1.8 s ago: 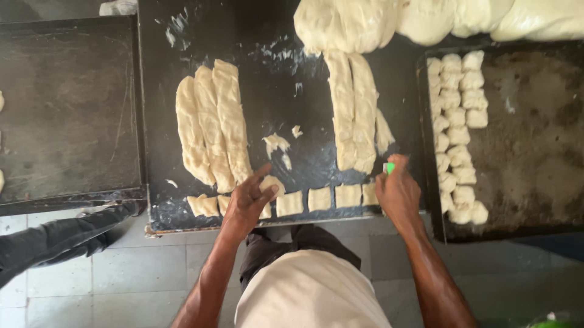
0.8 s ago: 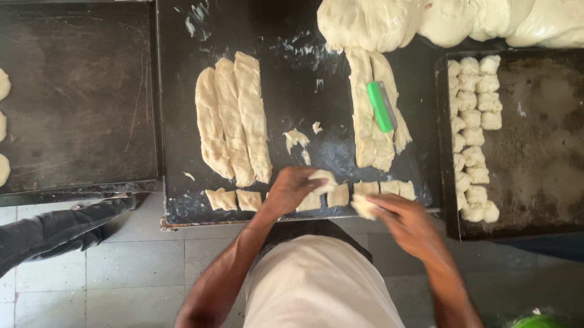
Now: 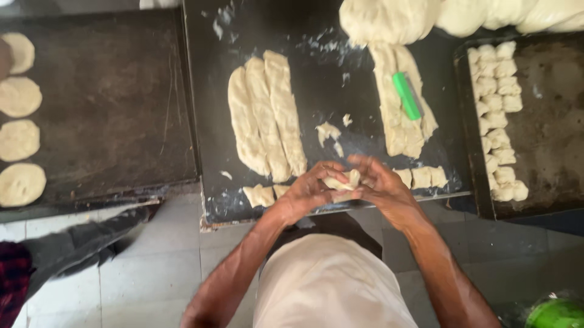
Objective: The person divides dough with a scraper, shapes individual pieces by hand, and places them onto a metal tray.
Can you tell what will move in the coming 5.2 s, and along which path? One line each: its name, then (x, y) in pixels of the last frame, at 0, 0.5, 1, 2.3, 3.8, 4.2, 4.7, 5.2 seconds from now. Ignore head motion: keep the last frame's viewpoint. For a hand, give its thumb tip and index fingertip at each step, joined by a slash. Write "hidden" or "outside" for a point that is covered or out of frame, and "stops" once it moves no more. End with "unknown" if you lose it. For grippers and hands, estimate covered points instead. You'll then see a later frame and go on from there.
small dough piece: (342, 181) (372, 188) (562, 150) (504, 127) stops
small dough piece: (438, 177) (438, 177) (438, 177) (329, 180) (512, 173) (501, 142) stops
small dough piece: (402, 179) (402, 179) (402, 179) (402, 179) (402, 179) (375, 175) (295, 163) (318, 126)
left hand: (336, 194)/(346, 178) (379, 181)/(389, 177) (414, 157)/(419, 146) (328, 180)/(337, 167) (452, 151)/(465, 139) (373, 196)/(377, 178) (295, 164)/(286, 159) (319, 129)/(312, 118)
right hand: (350, 192)/(354, 167) (392, 201)/(391, 186) (573, 139)/(573, 129) (343, 191)/(339, 178) outside/(546, 159) (478, 139)/(480, 131) (350, 122)/(347, 115) (327, 145)/(321, 138)

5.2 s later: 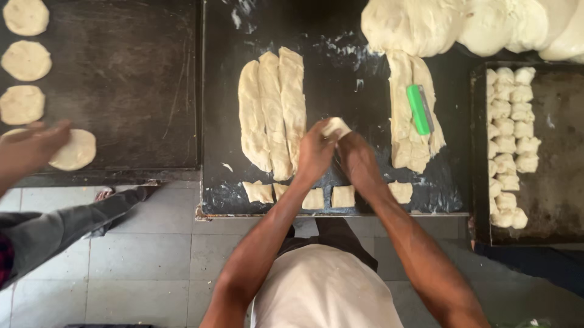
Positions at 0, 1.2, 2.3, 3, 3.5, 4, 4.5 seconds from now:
small dough piece: (336, 128) (355, 190) (576, 200) (523, 173) stops
small dough piece: (343, 197) (343, 197) hidden (314, 167) (307, 174) (319, 183) (387, 259)
left hand: (337, 133)/(330, 120) (354, 200)/(363, 173) (408, 156)/(417, 146) (311, 164)/(315, 161) (304, 183)/(305, 168) (319, 187)/(333, 171) (336, 172)/(340, 160)
right hand: (343, 148)/(338, 141) (362, 191)/(362, 182) outside/(581, 196) (344, 135)/(347, 121) (316, 182)/(316, 170) (331, 194)/(333, 181) (380, 234)/(373, 230)

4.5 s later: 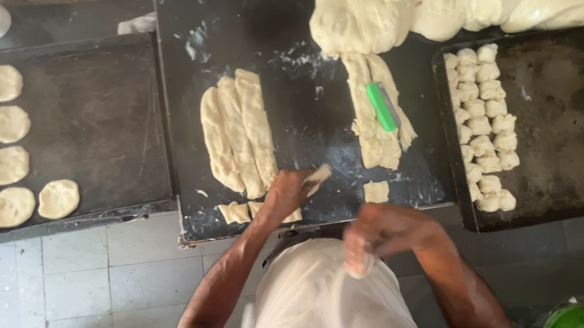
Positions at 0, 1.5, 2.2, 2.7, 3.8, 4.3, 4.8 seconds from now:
small dough piece: (360, 264) (507, 172) stops
small dough piece: (376, 192) (351, 193) (330, 168) (302, 181) (324, 188) (339, 189) (565, 235)
small dough piece: (506, 200) (478, 196) (487, 213) (492, 197) stops
left hand: (316, 182)/(318, 169) (351, 213)/(359, 194) (331, 167)/(336, 158) (305, 186)/(304, 177) (315, 200)/(328, 187) (337, 185)/(346, 183) (308, 172)/(315, 163)
right hand: (352, 240)/(345, 237) (457, 211)/(468, 193) (480, 214)/(493, 203) (355, 182)/(347, 160) (329, 200)/(339, 177) (343, 209)/(341, 191) (560, 230)/(550, 222)

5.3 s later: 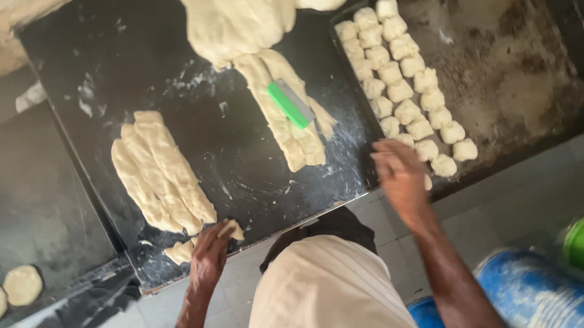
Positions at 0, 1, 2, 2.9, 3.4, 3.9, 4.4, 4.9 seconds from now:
small dough piece: (234, 231) (265, 219) (256, 257) (463, 34) outside (378, 13) stops
small dough piece: (200, 242) (200, 242) (200, 242) (200, 242) (200, 239) (171, 246) (190, 222) (222, 237)
left hand: (226, 239)/(230, 226) (264, 215)/(267, 201) (258, 211)/(257, 196) (286, 159)/(292, 146) (210, 255)/(206, 242) (169, 252)/(174, 234) (200, 226)/(200, 209) (232, 234)/(238, 221)
right hand: (379, 155)/(383, 145) (293, 219)/(289, 199) (274, 239)/(270, 230) (467, 45)/(449, 38) (398, 18)/outside (334, 152)/(327, 143) (268, 188)/(262, 179) (286, 177)/(281, 168)

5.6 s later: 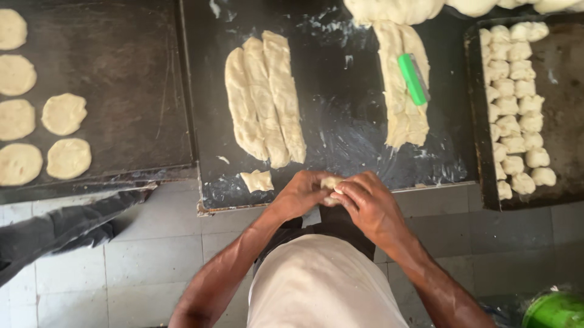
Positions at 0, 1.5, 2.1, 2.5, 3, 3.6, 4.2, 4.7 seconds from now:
small dough piece: (331, 186) (527, 59) (532, 50) stops
small dough piece: (257, 180) (248, 186) (214, 171) (334, 174) (337, 181) (333, 174) (370, 164) (424, 144)
left hand: (333, 190)/(341, 179) (248, 174)/(246, 162) (216, 179)/(211, 169) (335, 172)/(337, 168) (335, 183)/(340, 174) (331, 184)/(338, 169) (365, 171)/(363, 160) (421, 150)/(438, 137)
right hand: (336, 199)/(337, 183) (534, 69)/(540, 61) (398, 153)/(404, 148) (395, 152)/(399, 148) (351, 189)/(358, 174) (341, 183)/(342, 163) (384, 168)/(381, 151) (439, 144)/(435, 133)

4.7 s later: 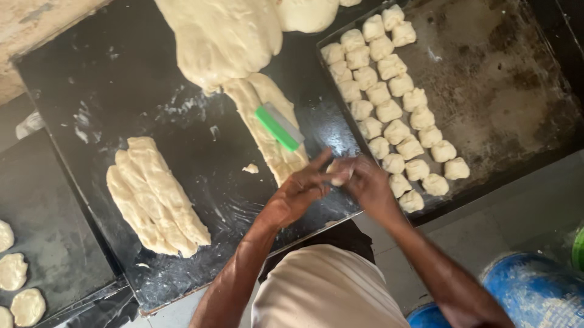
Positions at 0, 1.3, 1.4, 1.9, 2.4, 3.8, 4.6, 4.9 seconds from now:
green-handled dough scraper: (279, 127) (279, 127) (279, 127) (279, 127) (279, 127) (279, 127) (282, 106) (195, 246)
small dough piece: (339, 172) hidden hidden hidden (426, 60) hidden hidden hidden
long dough strip: (171, 190) (171, 190) (168, 195) (164, 222) (262, 235) (238, 246) (234, 259) (234, 259)
left hand: (323, 191)/(335, 174) (76, 319)/(110, 268) outside/(95, 292) (205, 240)/(163, 201) (252, 259)/(211, 236) (190, 273)/(185, 259) (188, 294)/(162, 264) (189, 288)/(165, 265)
right hand: (344, 175)/(338, 163) (137, 142)/(151, 126) (151, 166)/(153, 143) (157, 272)/(85, 224) (366, 213)/(347, 195) (200, 311)/(204, 253) (281, 125)/(283, 108) (183, 242)/(184, 223)

